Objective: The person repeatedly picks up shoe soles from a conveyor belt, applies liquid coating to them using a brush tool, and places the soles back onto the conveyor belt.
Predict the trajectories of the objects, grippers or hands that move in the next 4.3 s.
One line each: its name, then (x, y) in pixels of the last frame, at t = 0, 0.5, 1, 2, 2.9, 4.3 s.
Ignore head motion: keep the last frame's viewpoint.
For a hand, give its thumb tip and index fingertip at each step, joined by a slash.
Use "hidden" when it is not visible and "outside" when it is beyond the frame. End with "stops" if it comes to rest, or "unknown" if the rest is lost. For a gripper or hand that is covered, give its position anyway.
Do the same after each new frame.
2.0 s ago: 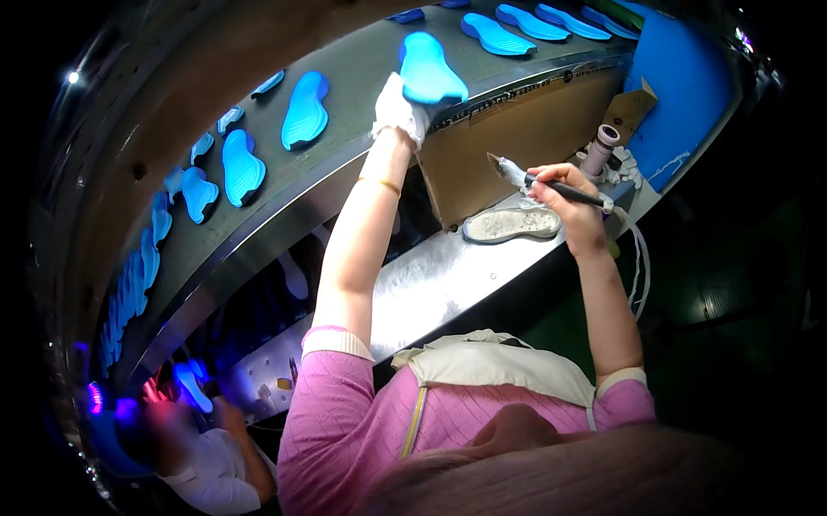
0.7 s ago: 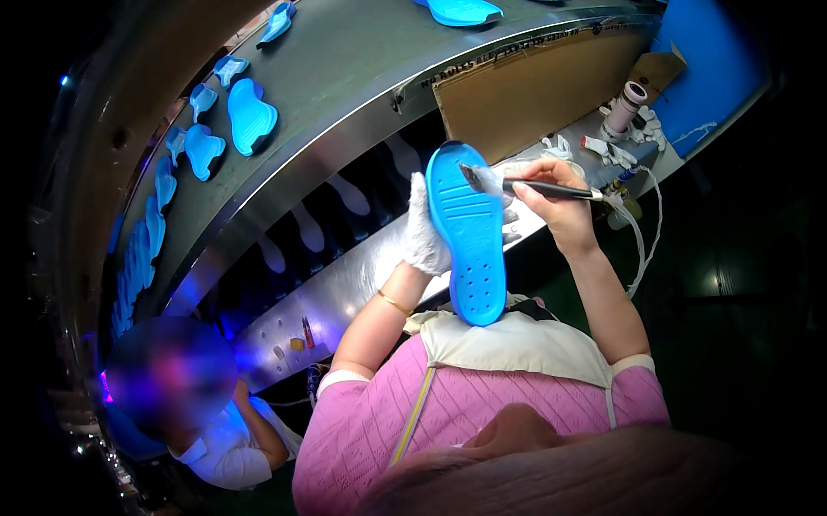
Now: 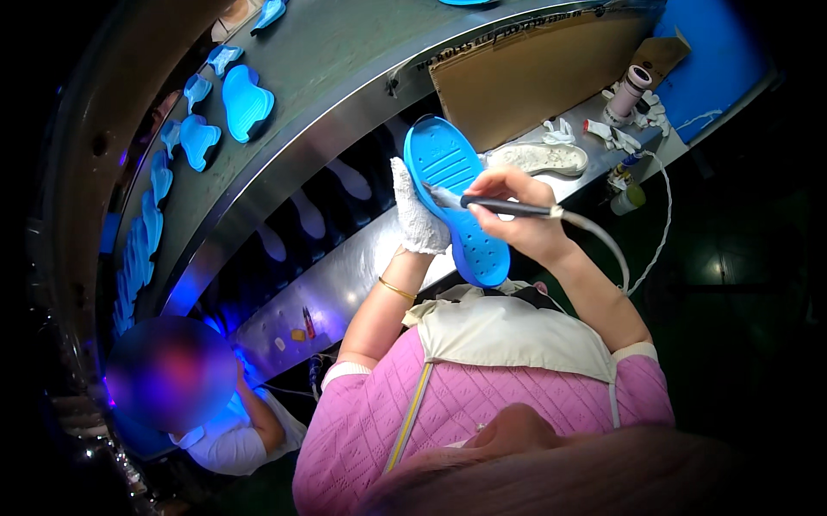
black-handled brush with hose: (494, 204) (513, 237) (511, 214) (517, 219) (539, 185) (503, 234)
blue shoe sole: (455, 200) (469, 213) (410, 158) (470, 139) (444, 141) (443, 188)
left hand: (390, 161)/(446, 149) (421, 196)/(474, 195) (352, 176)/(443, 123) (421, 121)/(483, 127) (407, 110)/(455, 123) (393, 164)/(444, 148)
right hand: (475, 211)/(476, 190) (499, 239)/(502, 230) (495, 215)/(497, 205) (508, 237)/(506, 229) (526, 203)/(528, 197) (489, 239)/(489, 219)

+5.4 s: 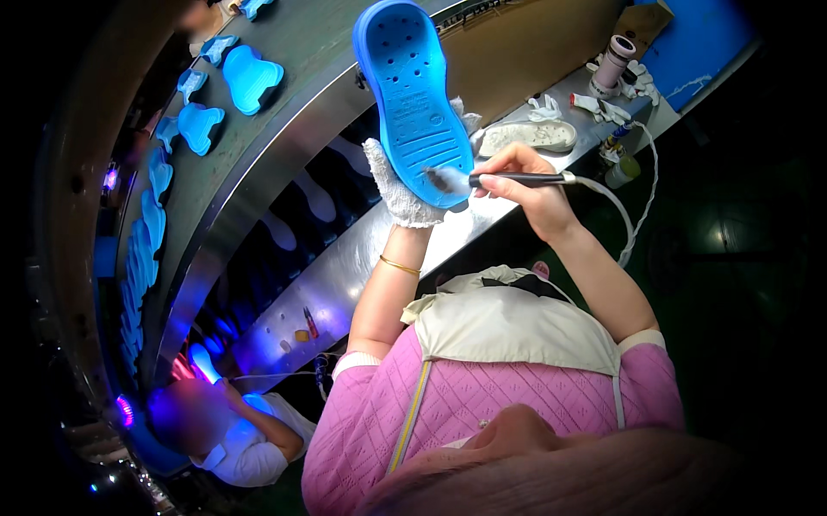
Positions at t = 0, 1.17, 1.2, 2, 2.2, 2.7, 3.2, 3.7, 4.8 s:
black-handled brush with hose: (504, 179) (511, 173) (507, 173) (501, 202) (511, 158) (552, 66) (534, 110) (556, 148) (474, 163)
blue shoe sole: (413, 106) (482, 152) (484, 150) (454, 112) (458, 119) (468, 145) (433, 114) outside outside
blue shoe sole: (251, 79) (251, 79) (251, 79) (251, 79) (251, 79) (251, 79) (251, 79) (251, 79) (426, 222)
left hand: (360, 141)/(429, 98) (454, 113)/(475, 135) (455, 112)/(477, 136) (404, 123)/(469, 110) (398, 128)/(459, 115) (415, 145)/(481, 142) (385, 126)/(446, 114) (363, 24)/outside (338, 177)/(414, 147)
right hand: (485, 182)/(489, 172) (491, 199)/(486, 193) (488, 197)/(483, 189) (477, 219)/(480, 213) (483, 176)/(486, 168) (529, 68)/(527, 63) (520, 133)/(519, 129) (538, 152)/(541, 141) (456, 170)/(460, 152)

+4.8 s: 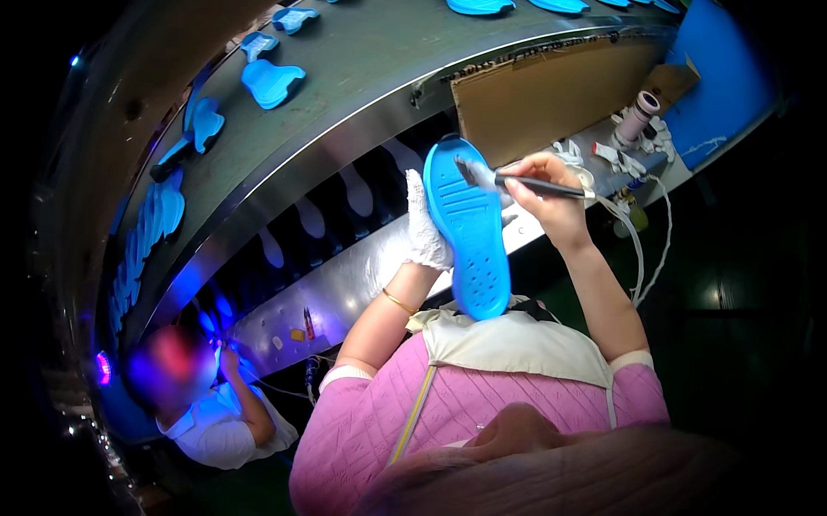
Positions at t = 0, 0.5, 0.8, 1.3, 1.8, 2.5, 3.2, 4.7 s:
black-handled brush with hose: (526, 183) (506, 195) (491, 232) (522, 236) (507, 248) (511, 229) (526, 209) (524, 241)
blue shoe sole: (470, 228) (472, 217) (457, 221) (460, 206) (410, 167) (476, 159) (472, 171) (475, 193)
left hand: (402, 172)/(472, 161) (410, 171)/(461, 165) (397, 168)/(455, 164) (424, 198)/(478, 201) (355, 189)/(443, 136) (443, 138)/(481, 153) (470, 134)/(480, 151) (422, 163)/(469, 153)
right hand: (511, 186)/(517, 172) (488, 199)/(496, 179) (480, 234)/(482, 222) (507, 243)/(511, 234) (493, 253)/(494, 245) (500, 240)/(499, 239) (514, 225)/(513, 222) (507, 244)/(506, 229)

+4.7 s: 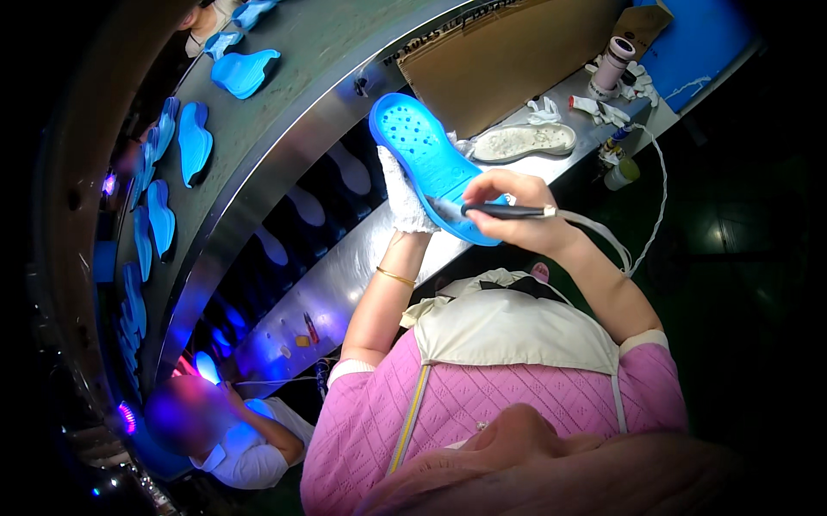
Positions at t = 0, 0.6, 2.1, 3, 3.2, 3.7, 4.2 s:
black-handled brush with hose: (495, 210) (501, 189) (477, 209) (511, 168) (561, 100) (521, 184) (573, 115)
blue shoe sole: (437, 168) (437, 134) (454, 124) (480, 147) (475, 160) (438, 145) (391, 21)
left hand: (380, 146)/(429, 127) (377, 154)/(444, 117) (390, 108)/(434, 113) (433, 121)/(474, 129) (425, 136)/(489, 146) (394, 140)/(439, 135) (341, 14)/(405, 3)
right hand: (477, 216)/(474, 201) (483, 194)/(490, 182) (472, 229)/(468, 225) (499, 186)/(495, 174) (545, 101)/(542, 90) (513, 195)/(504, 196) (559, 123)/(559, 116)

